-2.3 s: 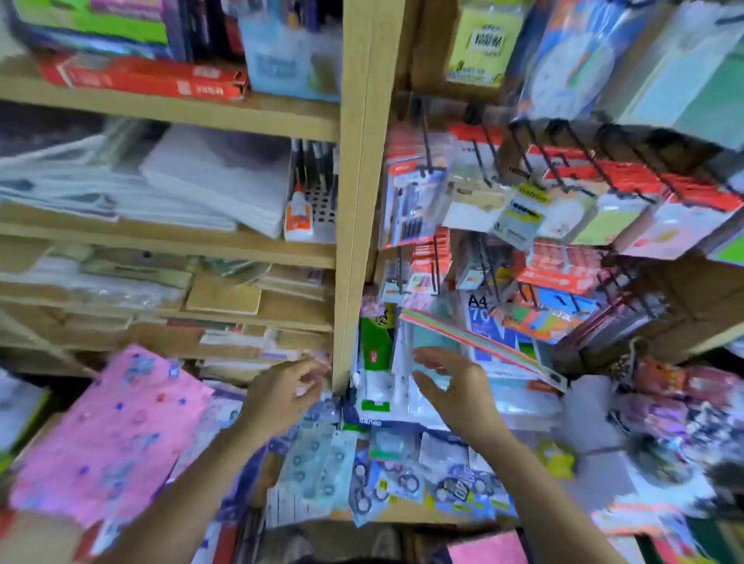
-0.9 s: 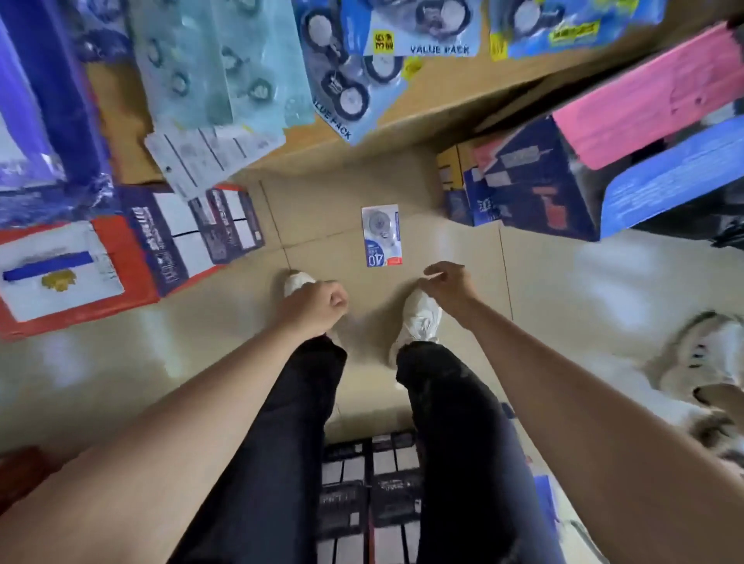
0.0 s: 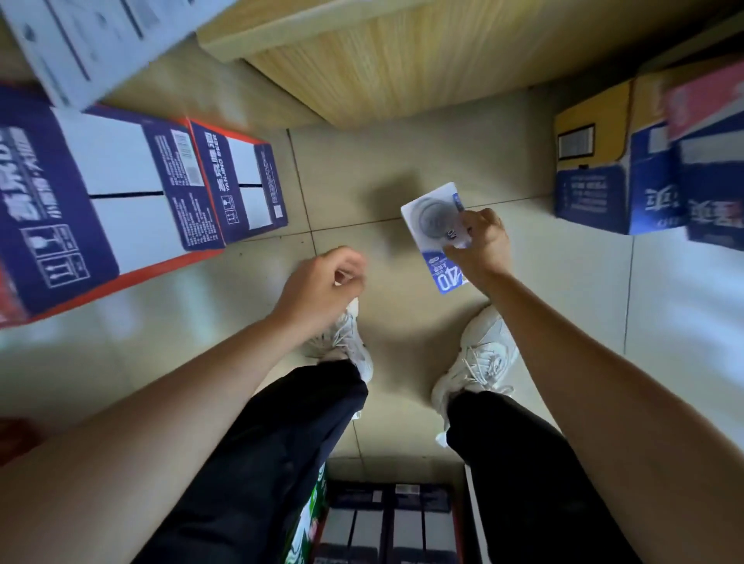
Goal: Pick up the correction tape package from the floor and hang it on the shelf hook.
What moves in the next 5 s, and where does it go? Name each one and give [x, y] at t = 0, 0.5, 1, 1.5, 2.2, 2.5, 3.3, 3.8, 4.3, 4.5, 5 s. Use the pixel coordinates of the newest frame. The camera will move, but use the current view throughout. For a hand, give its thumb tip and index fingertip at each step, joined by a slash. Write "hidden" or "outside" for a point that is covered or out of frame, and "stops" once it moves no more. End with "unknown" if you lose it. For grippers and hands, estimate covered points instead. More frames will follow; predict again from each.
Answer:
white and blue 40 correction tape pack: [439, 236] [388, 401] outside outside hidden hidden hidden hidden hidden hidden hidden
left hand: [366, 281]/[369, 266] [357, 378]/[344, 349] outside unknown
right hand: [449, 250]/[458, 231] [446, 404]/[410, 335] outside outside unknown

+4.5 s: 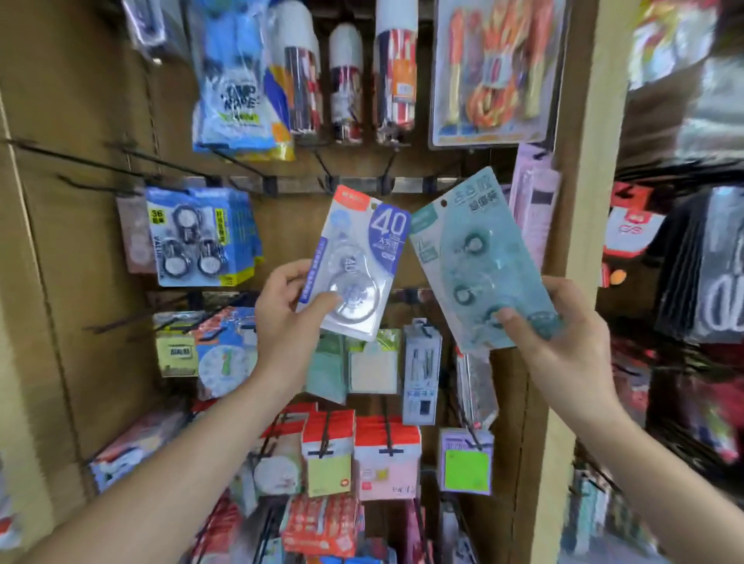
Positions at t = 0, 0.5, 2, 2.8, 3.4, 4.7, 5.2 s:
white and blue 40 correction tape pack: [355, 263] [381, 227] [370, 228] [366, 231] [388, 235] [376, 233] [376, 233]
teal correction tape multipack: [484, 263] [500, 230] [473, 248] [474, 240] [477, 235] [441, 235] [419, 235]
left hand: [337, 298]/[316, 270] [363, 257]/[347, 236] [356, 252]/[338, 226] [351, 249]/[340, 228] [394, 235]/[398, 195] [351, 322]/[349, 325] [347, 322]/[337, 328]
right hand: [505, 310]/[522, 295] [513, 263]/[530, 246] [491, 263]/[499, 254] [495, 262]/[502, 249] [497, 250]/[504, 239] [402, 246]/[424, 206] [399, 244]/[413, 208]

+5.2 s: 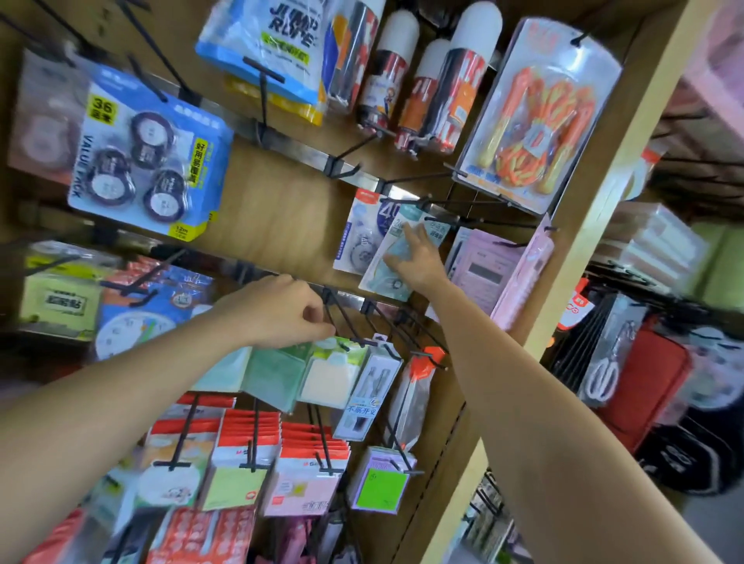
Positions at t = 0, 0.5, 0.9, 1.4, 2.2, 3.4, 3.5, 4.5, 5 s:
left hand: [336, 328]/[317, 330] [336, 325]/[319, 326] [335, 434]/[325, 427] outside outside outside outside outside outside
right hand: [385, 255]/[406, 224] [403, 322]/[403, 297] [396, 507]/[389, 475] outside outside outside outside outside outside

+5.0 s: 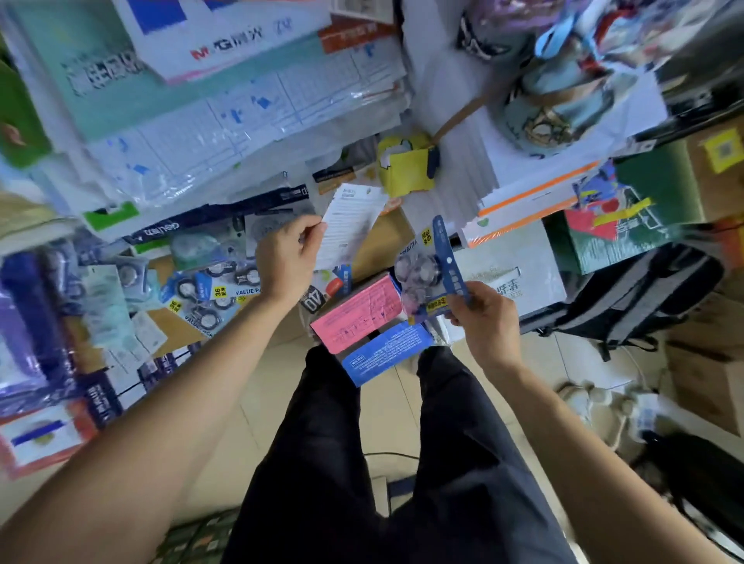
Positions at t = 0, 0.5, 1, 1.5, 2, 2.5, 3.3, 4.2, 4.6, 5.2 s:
blue correction tape value pack: [428, 271] [372, 259] outside hidden hidden hidden hidden hidden hidden hidden
blue correction tape value pack: [348, 226] [184, 311] outside hidden hidden hidden hidden hidden hidden hidden
left hand: [318, 219]/[317, 221] [112, 347]/[117, 333] outside unknown
right hand: [452, 296]/[449, 297] [422, 245]/[439, 273] outside unknown

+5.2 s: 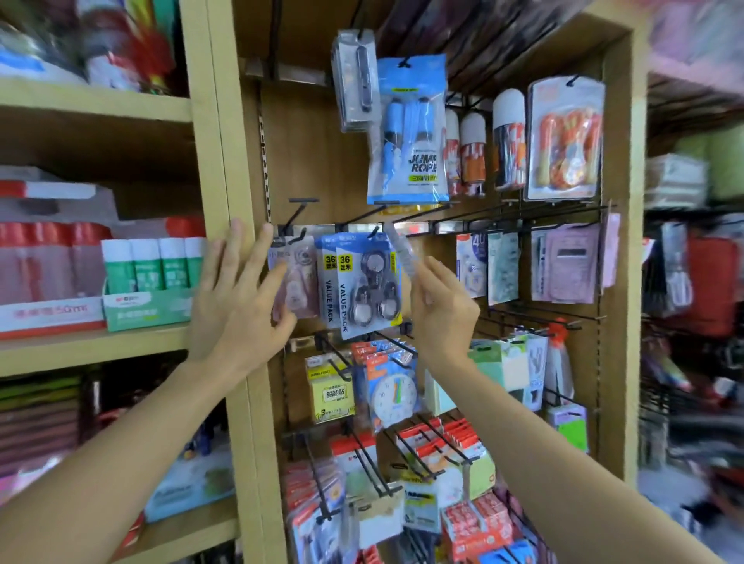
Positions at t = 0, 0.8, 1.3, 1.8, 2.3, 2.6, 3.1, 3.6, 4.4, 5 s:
blue correction tape value pack: [402, 256] [377, 272] [352, 275] [364, 289] stops
left hand: [286, 302]/[278, 259] [277, 312]/[269, 279] [275, 313]/[268, 285] [280, 336]/[283, 312] outside outside outside outside outside outside
right hand: [419, 281]/[413, 265] [360, 308]/[366, 283] [327, 310]/[338, 264] [347, 341]/[349, 306] outside/[442, 554] outside outside outside outside outside

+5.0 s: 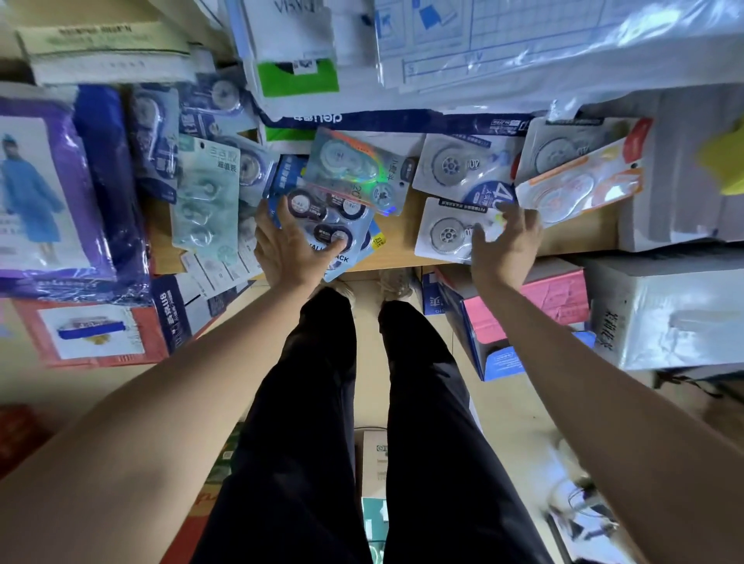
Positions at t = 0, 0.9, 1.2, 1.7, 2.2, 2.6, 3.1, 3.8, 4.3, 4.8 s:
green holographic correction tape pack: [358, 170] [370, 202] [365, 250] [346, 273] outside hidden hidden hidden hidden hidden
pink holographic correction tape pack: hidden hidden hidden [395, 299] [459, 256] hidden hidden hidden hidden hidden
white and black 40 correction tape pack: [459, 233] [485, 253] [485, 253] [485, 253] [485, 253] [485, 253] hidden hidden hidden hidden
left hand: [344, 240]/[280, 199] [295, 206]/[282, 190] [362, 267]/[357, 237] [349, 281]/[338, 278] outside unknown
right hand: [478, 228]/[495, 212] [408, 221]/[408, 222] [409, 249]/[405, 248] [393, 310]/[395, 285] [520, 300]/[532, 340] unknown

